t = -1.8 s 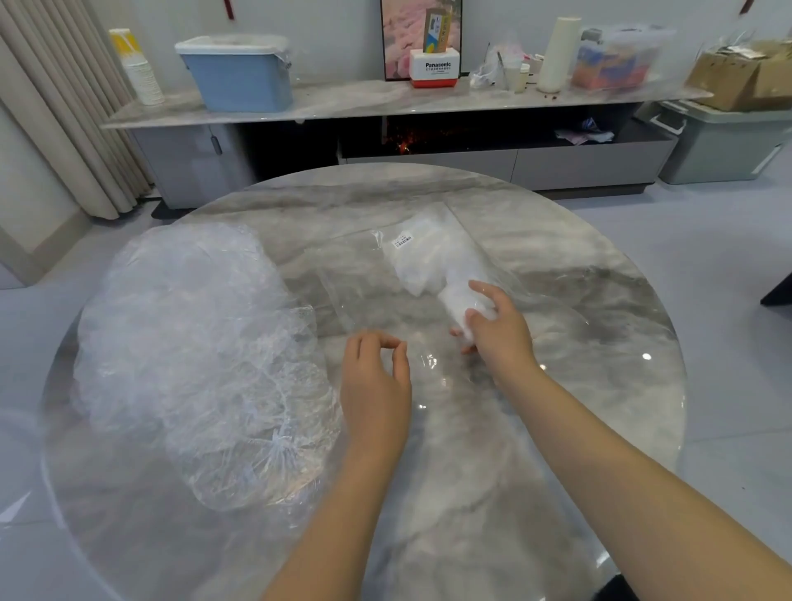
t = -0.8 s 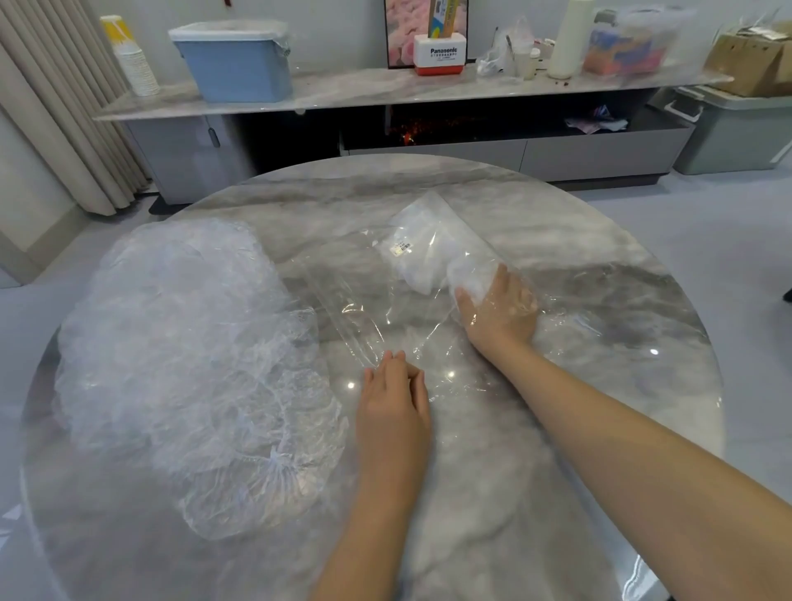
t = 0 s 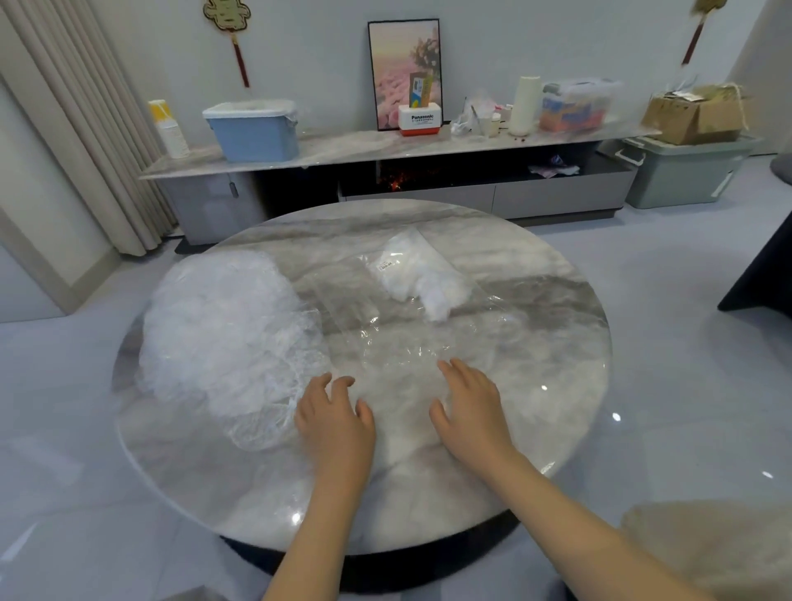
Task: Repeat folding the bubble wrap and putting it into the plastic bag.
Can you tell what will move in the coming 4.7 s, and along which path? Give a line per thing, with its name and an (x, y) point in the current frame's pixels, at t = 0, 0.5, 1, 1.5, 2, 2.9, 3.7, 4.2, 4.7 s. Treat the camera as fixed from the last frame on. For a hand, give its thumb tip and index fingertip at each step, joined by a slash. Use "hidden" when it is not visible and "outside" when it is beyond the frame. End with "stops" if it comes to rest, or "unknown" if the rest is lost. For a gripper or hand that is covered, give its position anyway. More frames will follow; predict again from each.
piece of clear bubble wrap: (278, 406) (290, 415) (355, 417) (365, 427) (370, 446) (366, 434) (372, 432) (377, 441) (381, 449)
left hand: (355, 408)/(347, 385) (305, 444)/(307, 441) (379, 448)/(380, 452) (341, 437)/(349, 451) (317, 427)/(311, 446) (412, 476)/(406, 412) (364, 433)/(379, 466) (345, 425)/(352, 465) (360, 439)/(349, 424)
right hand: (434, 395)/(439, 353) (403, 443)/(406, 394) (404, 447)/(397, 440) (407, 441)/(407, 433) (415, 426)/(429, 445) (430, 433)/(419, 430) (399, 448)/(406, 455) (398, 450)/(417, 460) (408, 452)/(420, 451)

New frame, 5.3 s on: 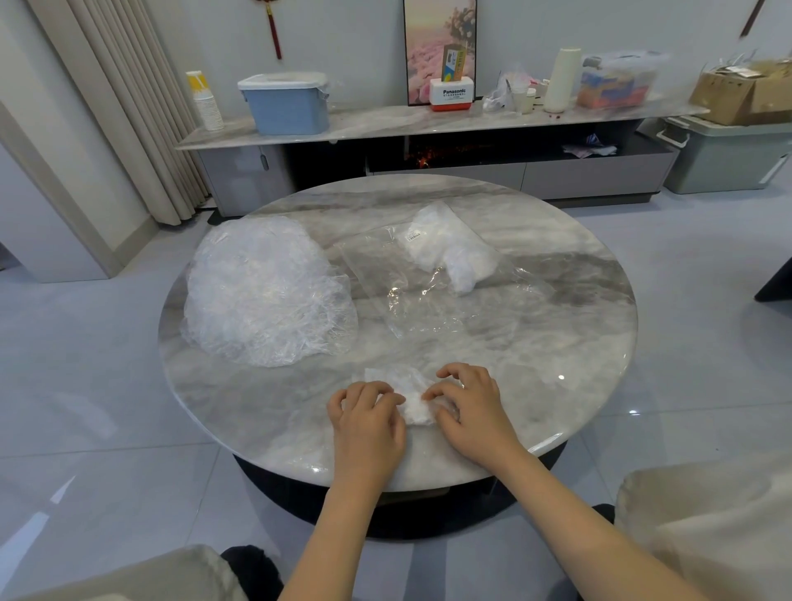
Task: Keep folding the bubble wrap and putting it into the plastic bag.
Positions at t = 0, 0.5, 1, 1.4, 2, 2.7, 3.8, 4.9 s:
clear plastic bag: (442, 274) (442, 274) (442, 274) (442, 274) (442, 274) (443, 266) (415, 259) (443, 262)
piece of clear bubble wrap: (410, 395) (413, 396) (414, 398) (420, 398) (427, 338) (476, 321) (431, 268) (434, 269)
left hand: (393, 407)/(401, 403) (401, 402)/(401, 402) (397, 392)/(385, 382) (397, 391)/(380, 400) (420, 325)/(409, 332) (441, 326)/(415, 298) (420, 338)/(419, 314) (355, 334)/(347, 320)
right hand: (435, 403)/(422, 395) (436, 394)/(438, 408) (427, 397)/(450, 412) (453, 386)/(446, 364) (432, 334)/(433, 335) (480, 317)/(479, 309) (432, 270)/(435, 252) (435, 348)/(426, 306)

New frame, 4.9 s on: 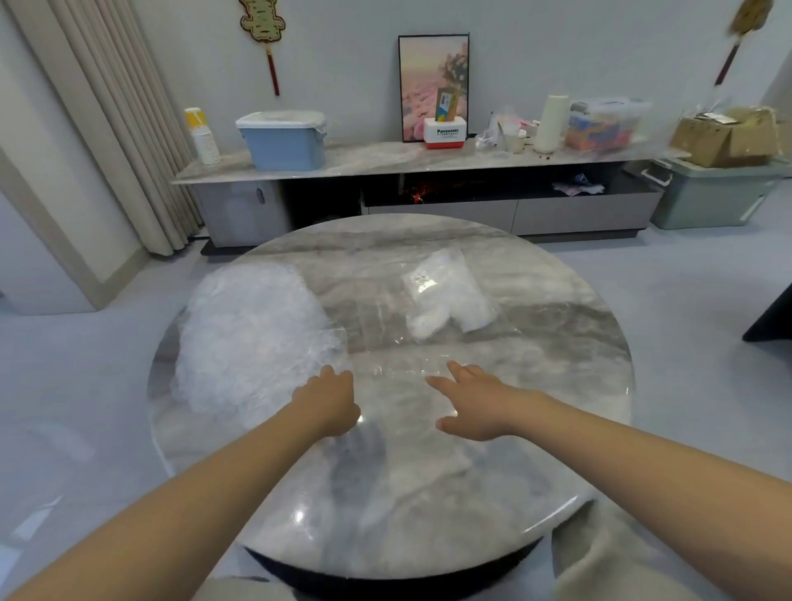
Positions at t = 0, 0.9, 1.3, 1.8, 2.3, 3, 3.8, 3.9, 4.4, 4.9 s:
piece of clear bubble wrap: (303, 378) (346, 388) (374, 409) (385, 420) (394, 462) (392, 466) (405, 459) stops
left hand: (351, 398)/(343, 381) (353, 407)/(353, 406) (403, 445)/(402, 448) (387, 486)/(387, 442) (366, 488)/(344, 490) (343, 449)/(327, 462) (406, 510)/(416, 426) (414, 515)/(423, 429) (397, 492)/(415, 466) (404, 439)/(383, 491)
right hand: (434, 418)/(424, 370) (417, 432)/(398, 375) (421, 464)/(395, 420) (434, 454)/(454, 468) (432, 501)/(447, 470) (442, 459)/(466, 469) (435, 494)/(445, 504) (421, 497)/(432, 510) (430, 479)/(409, 459) (406, 473)/(442, 473)

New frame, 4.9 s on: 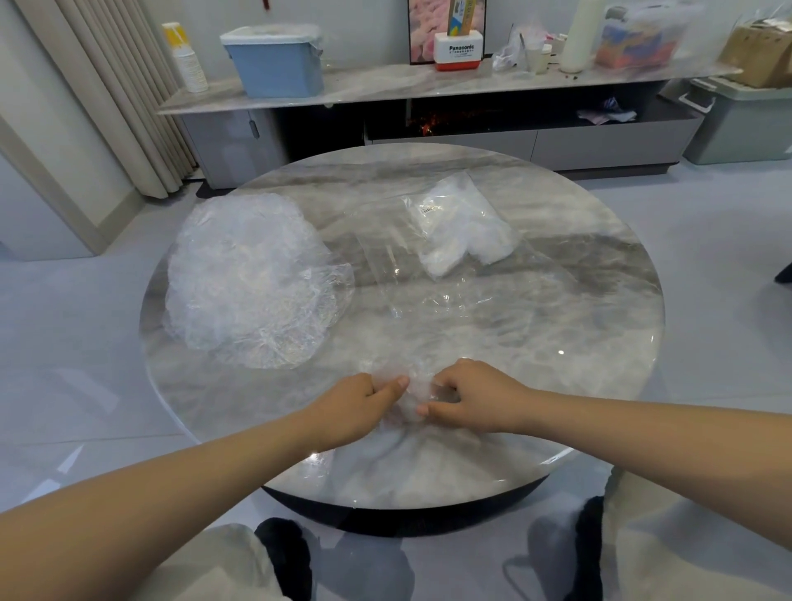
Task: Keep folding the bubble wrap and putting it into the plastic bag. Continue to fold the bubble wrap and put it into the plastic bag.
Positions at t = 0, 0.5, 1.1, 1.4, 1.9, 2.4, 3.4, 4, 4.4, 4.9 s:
piece of clear bubble wrap: (408, 390) (407, 399) (407, 403) (407, 407) (408, 397) (413, 391) (444, 297) (468, 277) (478, 258) (460, 255)
left hand: (411, 370)/(388, 423) (385, 376)/(381, 345) (405, 427)/(411, 371) (410, 437)/(411, 372) (402, 384)/(386, 405) (403, 376)/(383, 370) (413, 289)/(407, 281) (417, 279)/(409, 280) (418, 289)/(413, 289) (420, 309)/(417, 305)
right hand: (413, 406)/(452, 405) (418, 395)/(437, 399) (431, 416)/(421, 406) (419, 425)/(419, 406) (412, 393)/(426, 395) (407, 387)/(422, 369) (453, 297)/(457, 296) (473, 282)/(478, 270) (488, 265)/(480, 253) (450, 260)/(456, 236)

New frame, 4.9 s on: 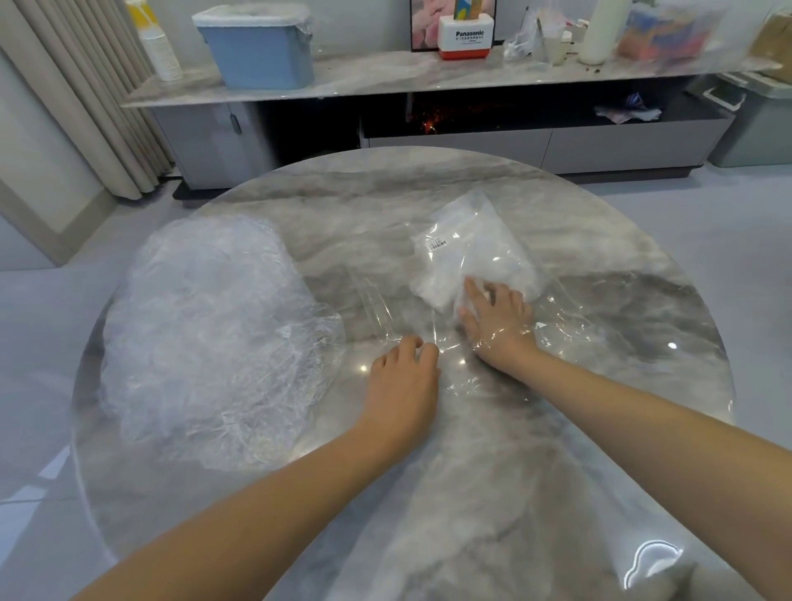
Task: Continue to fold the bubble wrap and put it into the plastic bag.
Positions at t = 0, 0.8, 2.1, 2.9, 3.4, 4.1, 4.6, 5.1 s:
piece of clear bubble wrap: (476, 304) (477, 324) stops
piece of clear bubble wrap: hidden (278, 383) (383, 513) (438, 519) (430, 530) (443, 539) (423, 553) (413, 565)
left hand: (427, 376)/(423, 370) (320, 437)/(316, 410) (430, 562)/(446, 552) (389, 534)/(399, 522) (369, 491)/(347, 488) (426, 592)/(435, 485) (326, 524)/(383, 477) outside/(437, 538)
right hand: (463, 307)/(470, 276) (495, 469)/(470, 396) (470, 552)/(454, 516) (493, 499)/(516, 527) (494, 516)/(511, 510) (474, 561)/(450, 480) outside/(438, 553) (436, 577)/(453, 596)

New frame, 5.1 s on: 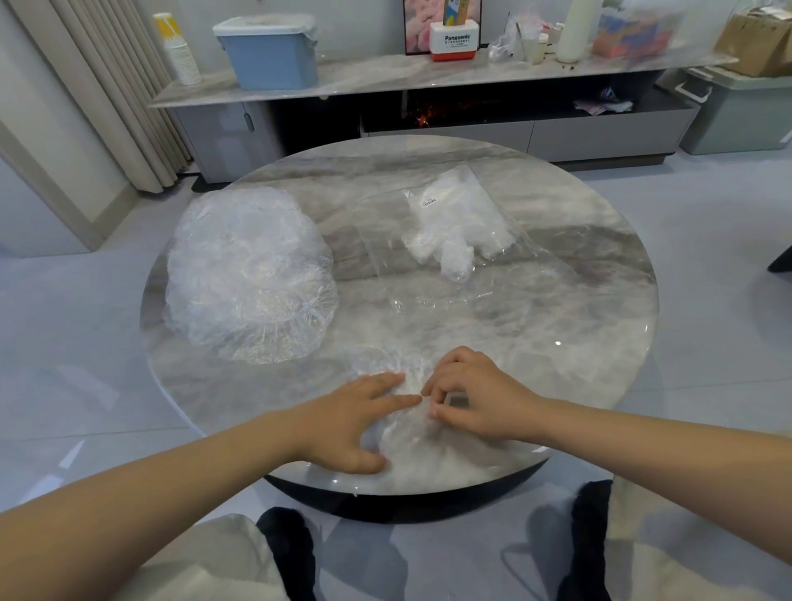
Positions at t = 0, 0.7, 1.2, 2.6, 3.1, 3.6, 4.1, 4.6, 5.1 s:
piece of clear bubble wrap: (406, 403) (401, 389) (403, 395) (407, 390) (402, 387) (414, 350) (448, 291) (485, 296) (467, 256)
left hand: (394, 457)/(424, 392) (386, 375)/(380, 359) (403, 428)/(398, 383) (398, 390)/(378, 408) (390, 391)/(372, 373) (401, 340)/(395, 340) (418, 275)/(422, 280) (445, 291)/(424, 264) (424, 268)/(422, 268)
right hand: (421, 406)/(433, 416) (414, 394)/(441, 404) (415, 393)/(440, 398) (402, 396)/(416, 381) (408, 385)/(421, 360) (411, 349)/(415, 346) (444, 282)/(451, 286) (481, 292)/(485, 293) (471, 255)/(474, 239)

